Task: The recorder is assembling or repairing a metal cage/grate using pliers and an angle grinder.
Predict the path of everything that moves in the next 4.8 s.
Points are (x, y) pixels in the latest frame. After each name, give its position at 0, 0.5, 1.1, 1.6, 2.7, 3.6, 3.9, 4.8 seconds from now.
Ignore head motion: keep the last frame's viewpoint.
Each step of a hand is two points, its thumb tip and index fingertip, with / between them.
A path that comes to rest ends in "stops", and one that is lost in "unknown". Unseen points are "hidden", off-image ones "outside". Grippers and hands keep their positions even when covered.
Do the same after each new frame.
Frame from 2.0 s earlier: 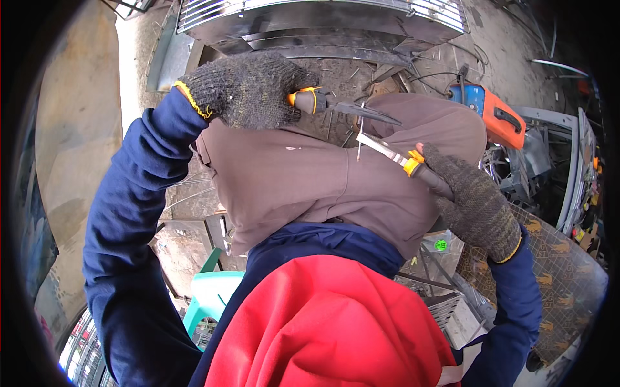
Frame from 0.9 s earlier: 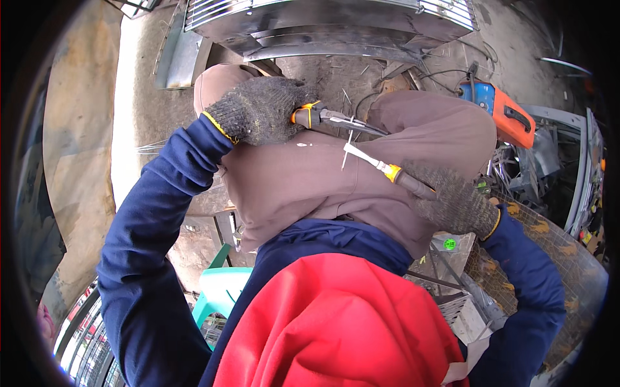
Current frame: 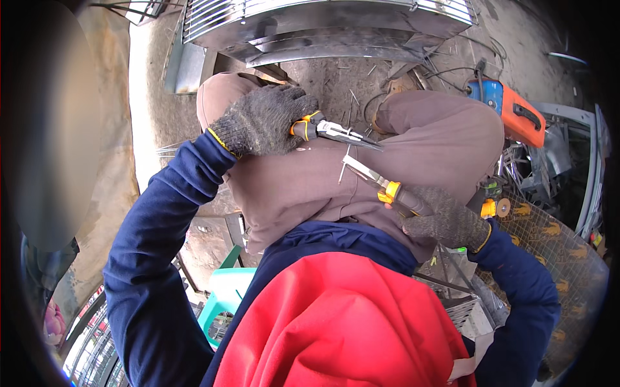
long-nose pliers with yellow-black handles: (316, 127) (317, 121) (288, 93) (295, 92) (310, 93) (313, 109) (314, 108) (319, 89)
combination pliers with yellow-black handles: (390, 193) (386, 191) (399, 177) (374, 176) (383, 171) (397, 161) (402, 156) (435, 160)
short bent metal rod: (346, 159) (347, 151) (296, 104) (317, 123) (347, 120) (352, 127) (355, 126) (368, 99)
left hand: (302, 138)/(310, 116) (302, 134)/(311, 104) (299, 119)/(301, 86) (315, 108)/(307, 80) (291, 103)/(298, 78) (297, 123)/(306, 108) (299, 122)/(309, 110) (301, 113)/(310, 89)
right hand: (402, 230)/(386, 193) (400, 235)/(381, 194) (402, 231)/(398, 214) (375, 228)/(377, 210) (392, 221)/(403, 177) (419, 199)/(406, 155) (429, 197)/(412, 151) (468, 196)/(451, 150)

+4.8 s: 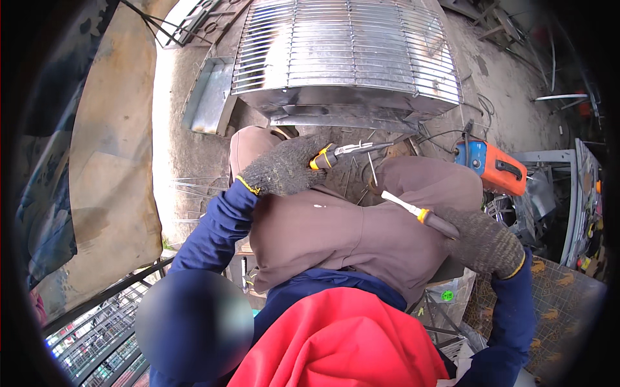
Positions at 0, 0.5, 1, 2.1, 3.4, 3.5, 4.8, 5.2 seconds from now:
long-nose pliers with yellow-black handles: (334, 154) (283, 123) (304, 130) (349, 162) (284, 226) (261, 228) (249, 278) (247, 272)
short bent metal rod: (372, 165) (306, 125) (340, 127) (352, 135) (294, 188) (270, 188) (363, 155) (355, 161)
left hand: (318, 173)/(326, 153) (299, 152)/(297, 142) (314, 159)/(317, 139) (366, 190)/(371, 184) (275, 253)/(291, 254) (256, 253)/(268, 253) (263, 285)/(258, 289) (255, 281)/(245, 283)
right hand: (449, 242)/(436, 207) (451, 272)/(465, 272) (433, 273)/(442, 270) (454, 256)/(465, 246) (313, 192)/(307, 180) (289, 194)/(282, 181) (364, 168)/(366, 164) (361, 168)/(362, 169)

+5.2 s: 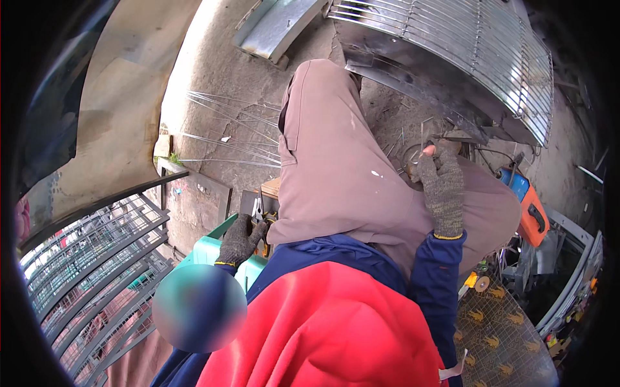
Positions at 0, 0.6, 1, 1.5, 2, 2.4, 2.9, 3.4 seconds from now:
short bent metal rod: (421, 143) (415, 139) (412, 124) (399, 111) (388, 75) (379, 78) (375, 86) (386, 69)
left hand: (264, 226)/(252, 225) (258, 224)/(247, 225) (232, 93)/(225, 93) (334, 15)/outside (337, 7)/outside (327, 16)/outside (344, 1)/outside outside
right hand: (425, 154)/(424, 154) (421, 155)/(421, 139) (416, 145)/(417, 129) (396, 124)/(393, 114) (382, 92)/(380, 89) (375, 97)/(371, 94) (370, 109)/(366, 105) (380, 90)/(374, 85)

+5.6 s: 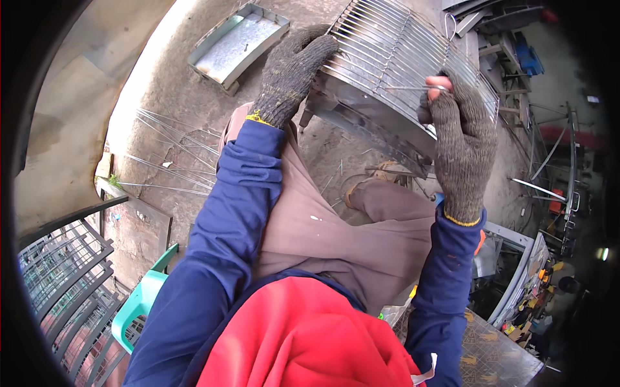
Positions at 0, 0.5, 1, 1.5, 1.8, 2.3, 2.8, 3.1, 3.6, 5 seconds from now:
short bent metal rod: (415, 88) (401, 92) (363, 99) (358, 104) (364, 102) (366, 101) (364, 98) (357, 100) (347, 98) hidden
left hand: (331, 43)/(327, 31) (327, 46)/(331, 36) (332, 43)/(329, 35) (328, 77)/(310, 71) (357, 114)/(350, 100) (355, 115)/(353, 102) (350, 116)/(349, 111) (347, 121)/(344, 116) (341, 122)/(338, 119) (358, 50)/(343, 54)
right hand: (435, 100)/(436, 82) (426, 78)/(417, 70) (384, 78)/(393, 74) (376, 80)/(389, 75) (376, 76)/(389, 68) (370, 81)/(377, 66) (400, 98)/(408, 80) (400, 103)/(408, 86) (387, 108)/(399, 82) (372, 98)/(379, 74)

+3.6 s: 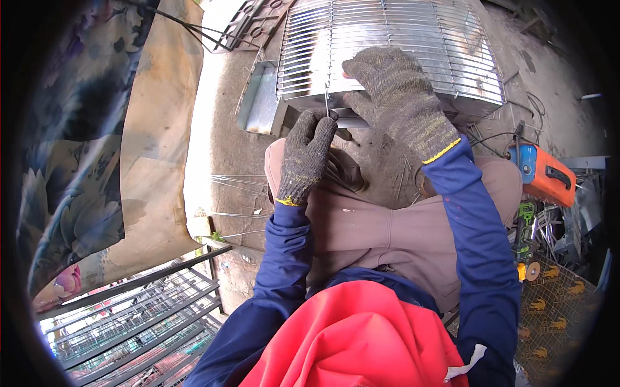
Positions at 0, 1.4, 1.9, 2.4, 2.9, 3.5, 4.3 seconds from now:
combination pliers with yellow-black handles: hidden hidden hidden hidden (488, 277) (488, 274) (411, 129)
left hand: (332, 124)/(332, 123) (296, 68)/(297, 76) (303, 91)/(305, 93) (308, 102)/(312, 105) (299, 112)/(304, 108) (294, 118)/(297, 105) (303, 101)/(315, 90)
right hand: (354, 92)/(348, 65) (337, 92)/(330, 71) (334, 95)/(322, 78) (332, 98)/(323, 82) (526, 194)/(534, 184) (466, 288)/(485, 283) (443, 169)/(444, 133)

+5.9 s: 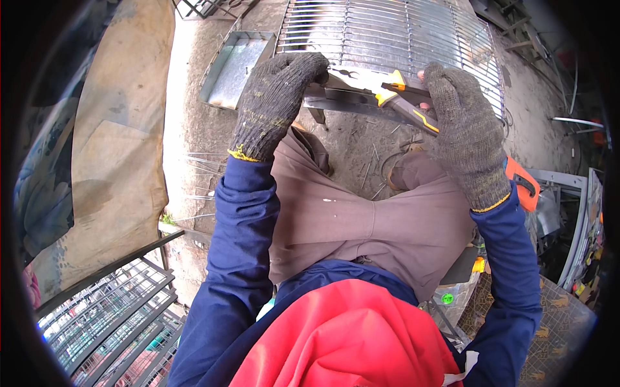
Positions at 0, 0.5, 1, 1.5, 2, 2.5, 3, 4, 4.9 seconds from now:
combination pliers with yellow-black handles: (390, 89) (391, 89) (394, 82) (392, 76) (397, 85) (383, 76) (387, 74) (391, 71) (386, 64)
left hand: (311, 76)/(324, 62) (319, 73)/(326, 73) (318, 85)/(330, 71) (322, 86)/(328, 75) (318, 97)/(328, 80) (326, 92)/(324, 73) (329, 82)/(337, 76) (341, 94)/(345, 85) (335, 108)/(351, 82)
right hand: (426, 111)/(425, 68) (428, 111)/(419, 72) (437, 113)/(423, 68) (438, 107)/(417, 64) (446, 118)/(418, 67) (443, 107)/(411, 58) (445, 102)/(425, 60) (430, 100)/(422, 71) (430, 94)/(423, 77)

